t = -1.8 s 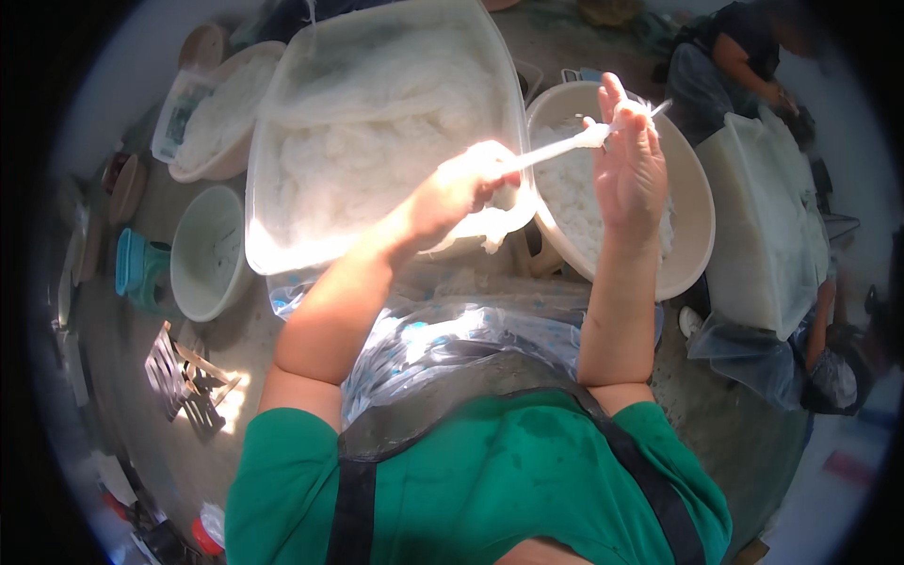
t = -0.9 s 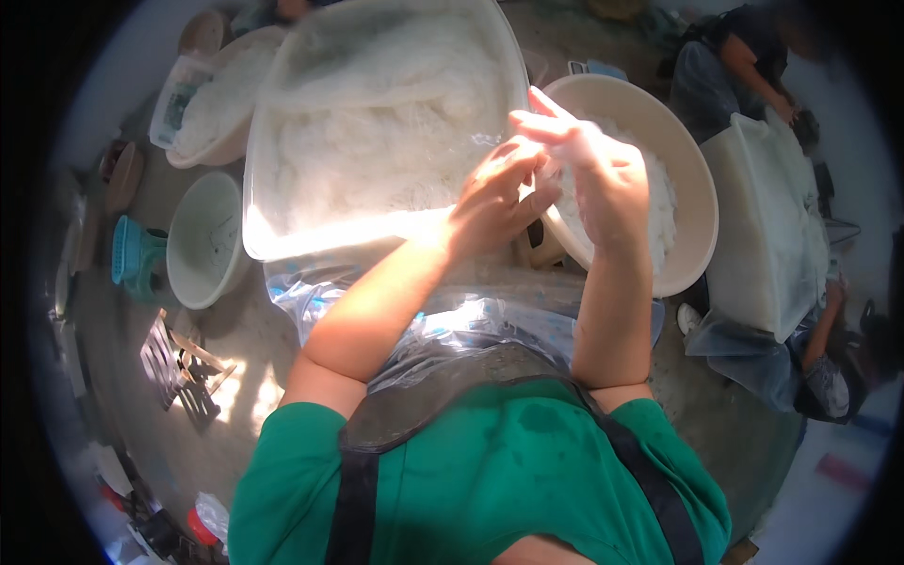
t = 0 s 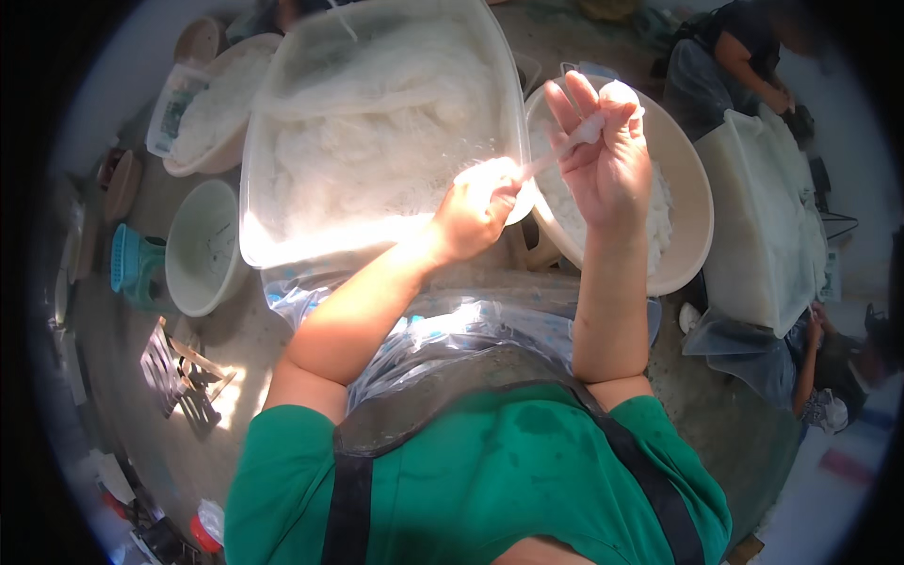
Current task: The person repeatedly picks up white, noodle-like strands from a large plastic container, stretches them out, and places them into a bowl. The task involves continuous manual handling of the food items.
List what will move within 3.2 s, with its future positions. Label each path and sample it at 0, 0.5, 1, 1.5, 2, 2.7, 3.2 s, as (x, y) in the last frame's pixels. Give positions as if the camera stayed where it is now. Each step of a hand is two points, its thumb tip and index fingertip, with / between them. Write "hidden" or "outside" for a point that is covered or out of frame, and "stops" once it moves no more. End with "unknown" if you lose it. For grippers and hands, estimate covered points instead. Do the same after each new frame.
bunch of white noodle strands: (559, 150) (513, 180) (508, 147) (548, 150) (516, 174) (506, 142) (544, 154)
left hand: (508, 181)/(512, 194) (467, 31)/(482, 44) (500, 127)/(510, 149) (506, 190)/(508, 189) (507, 46)/(503, 63) (511, 133)/(493, 147) (501, 181)/(507, 185)
right hand: (635, 102)/(611, 98) (499, 165)/(494, 155) (520, 150)/(523, 155) (628, 114)/(603, 109) (499, 172)/(509, 130) (504, 168)/(508, 156) (621, 109)/(597, 103)

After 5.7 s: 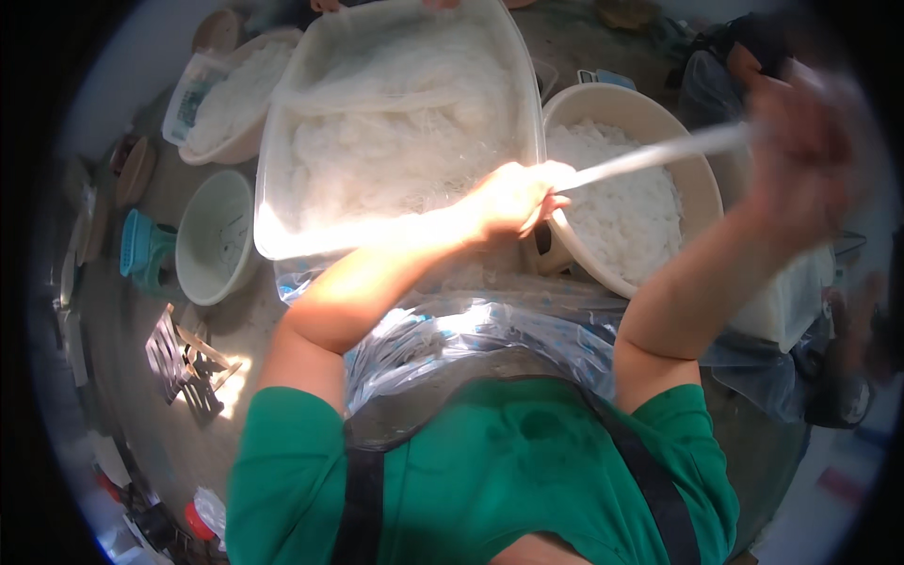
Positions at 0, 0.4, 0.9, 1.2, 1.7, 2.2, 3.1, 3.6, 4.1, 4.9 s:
bunch of white noodle strands: (636, 160) (599, 112) (641, 149) (558, 159) (592, 168) (575, 156) (637, 140) (554, 171) (545, 154) (485, 212)
left hand: (564, 189)/(559, 198) (574, 134)/(588, 81) (537, 135)/(536, 154) (539, 29)/(559, 50) (559, 172)/(557, 183) (551, 149)/(547, 183) (519, 140)/(510, 158) (533, 149)/(532, 157) (542, 128)/(527, 130) (451, 160)/(444, 177)
right hand: (807, 121)/(790, 124) (621, 118)/(610, 98) (674, 126)/(669, 111) (535, 175)/(531, 145) (615, 127)/(586, 122) (599, 139)/(581, 128) (678, 123)/(666, 105) (565, 153)/(545, 171) (542, 168)/(536, 151) (570, 188)/(584, 168)

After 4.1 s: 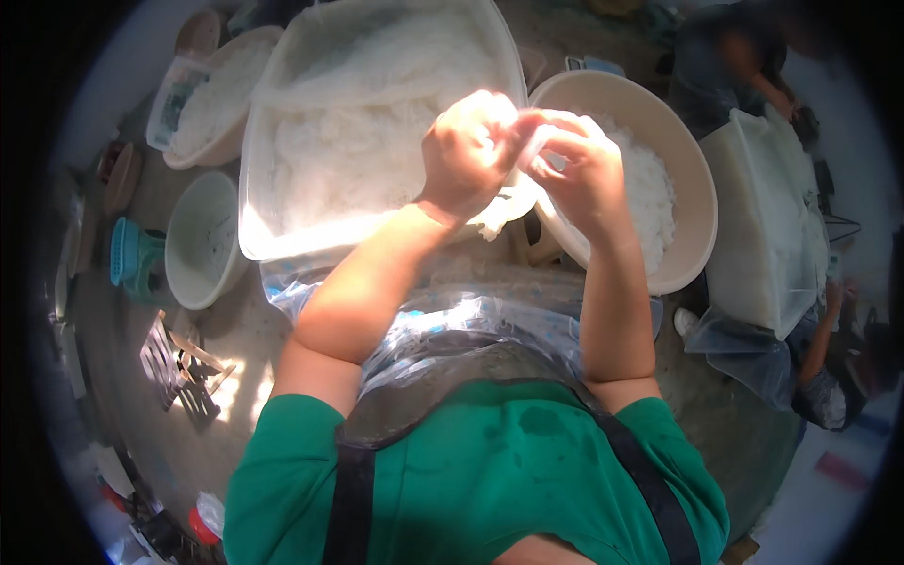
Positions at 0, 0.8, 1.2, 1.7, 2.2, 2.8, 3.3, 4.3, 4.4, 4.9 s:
bunch of white noodle strands: (533, 144) (473, 204) (467, 240) (493, 225) (529, 163) (517, 145) (516, 152) (596, 103) (589, 99) (588, 130)
left hand: (528, 118)/(514, 120) (437, 152)/(430, 170) (456, 252)/(469, 250) (494, 239)/(498, 246) (533, 149)/(520, 151) (513, 170)/(503, 161) (529, 163)/(527, 165) (463, 71)/(470, 68) (491, 45)/(496, 29) (532, 154)/(535, 159)
right hand: (530, 159)/(524, 141) (561, 178)/(575, 157) (506, 235)/(510, 229) (520, 248)/(524, 245) (515, 151)/(518, 111) (529, 122)/(505, 120) (522, 134)/(499, 128) (854, 160)/(848, 160) (765, 111)/(756, 99) (677, 96)/(656, 85)

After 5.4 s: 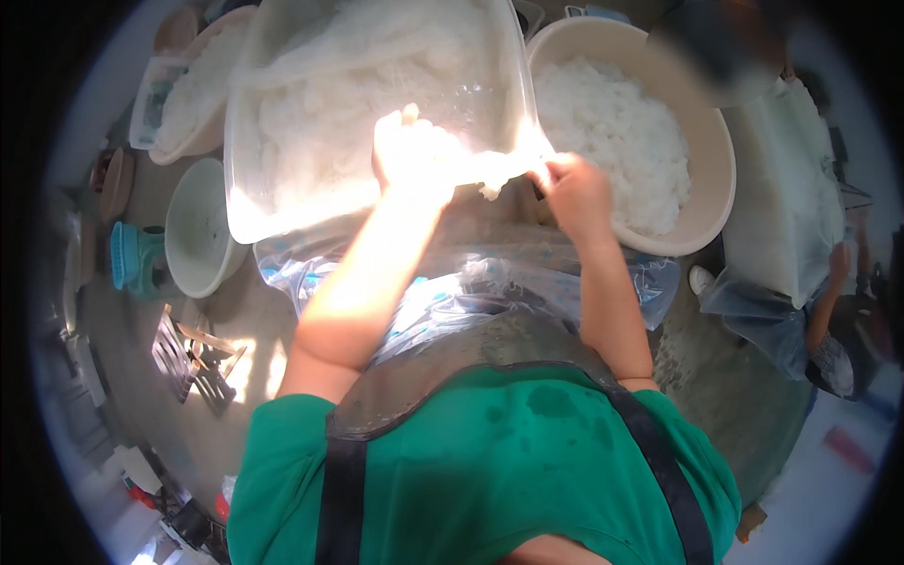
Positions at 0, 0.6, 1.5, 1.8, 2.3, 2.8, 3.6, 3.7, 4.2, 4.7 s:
bunch of white noodle strands: (487, 165) (496, 200) (552, 91) (531, 108) (546, 95) (527, 95) (625, 112) (498, 170) (498, 170) (411, 205)
left hand: (397, 116)/(403, 131) (496, 169)/(507, 176) (524, 112)/(527, 143) (504, 109)/(519, 120) (525, 108)/(542, 131) (509, 77)/(511, 76) (537, 195)/(538, 188) (543, 250)/(534, 241) (416, 224)/(398, 205) (412, 217)/(430, 202)
right hand: (532, 175)/(544, 174) (513, 209)/(513, 203) (569, 69)/(539, 65) (537, 95)/(528, 85) (577, 75)/(542, 65) (527, 116)/(536, 110) (669, 61)/(654, 54) (655, 83)/(659, 73) (504, 187)/(500, 179) (429, 228)/(434, 221)

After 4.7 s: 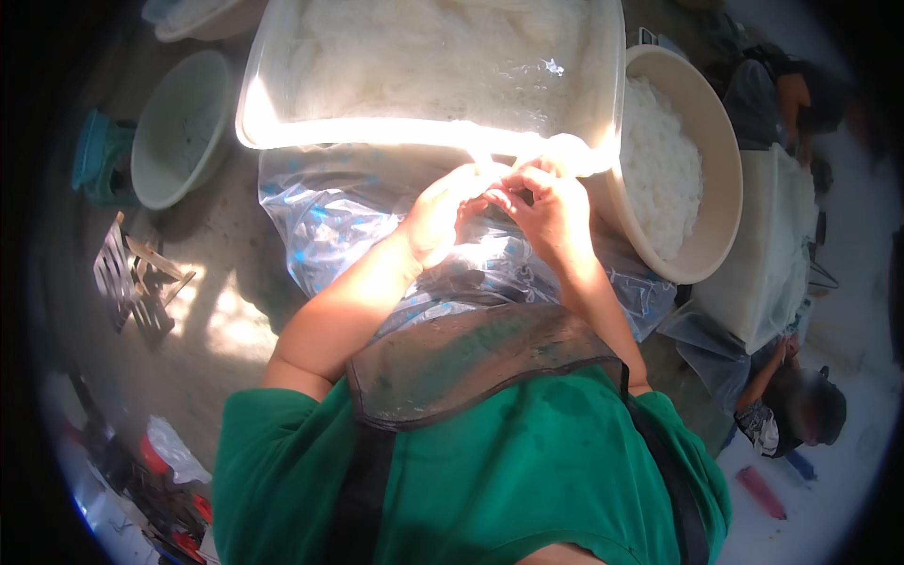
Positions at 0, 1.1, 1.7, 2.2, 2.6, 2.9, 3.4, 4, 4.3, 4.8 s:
bunch of white noodle strands: (494, 167) (505, 178) (494, 125) (562, 118) (622, 118) (697, 126) (725, 116) (705, 105) (720, 137) (696, 151)
left hand: (481, 178)/(499, 167) (438, 143)/(516, 167) (252, 8)/outside (445, 111)/(464, 122) (619, 86)/(610, 49) (750, 67)/(729, 68) (705, 119)/(684, 112) (725, 73)/(670, 56) (657, 138)/(648, 146) (757, 21)/(749, 41)
right hand: (493, 195)/(498, 189) (510, 202)/(523, 194) (731, 150)/(717, 134) unknown

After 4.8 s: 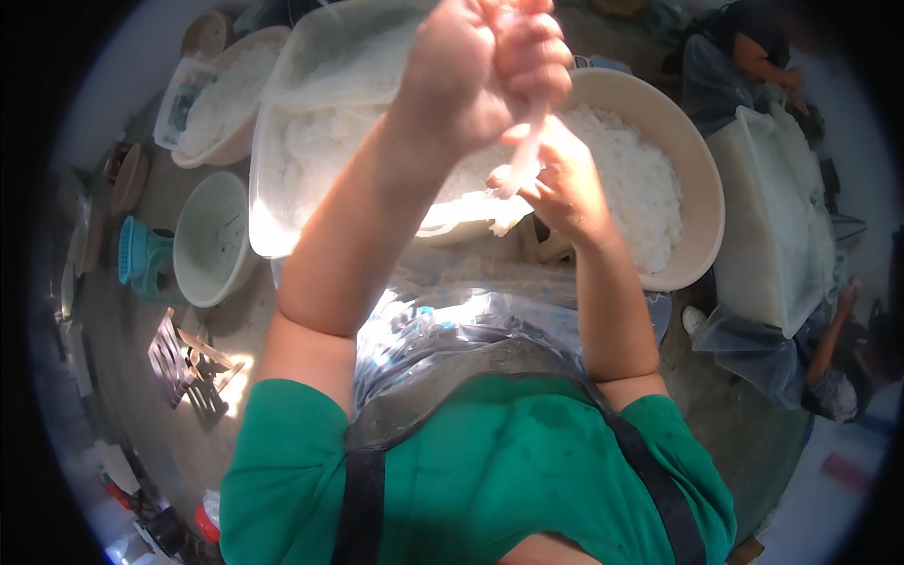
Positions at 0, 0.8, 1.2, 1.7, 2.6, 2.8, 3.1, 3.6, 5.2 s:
bunch of white noodle strands: (525, 155) (531, 126) (571, 146) (532, 164) (554, 143) (537, 143) (563, 148) (554, 143) (319, 108)
left hand: (513, 8)/(503, 36) (506, 100)/(517, 108) (523, 177)/(525, 188) (508, 17)/(516, 42) (545, 167)/(537, 148) (550, 151)/(554, 153) (526, 155)/(532, 186) (509, 130)/(521, 122) (64, 253)/(73, 267)
right hand: (501, 161)/(499, 123) (527, 140)/(524, 123) (655, 101)/(639, 91) (524, 168)/(523, 133) (561, 124)/(542, 116) (539, 130)/(520, 126) (616, 122)/(571, 117) (557, 145)/(552, 148) (573, 30)/(558, 26)

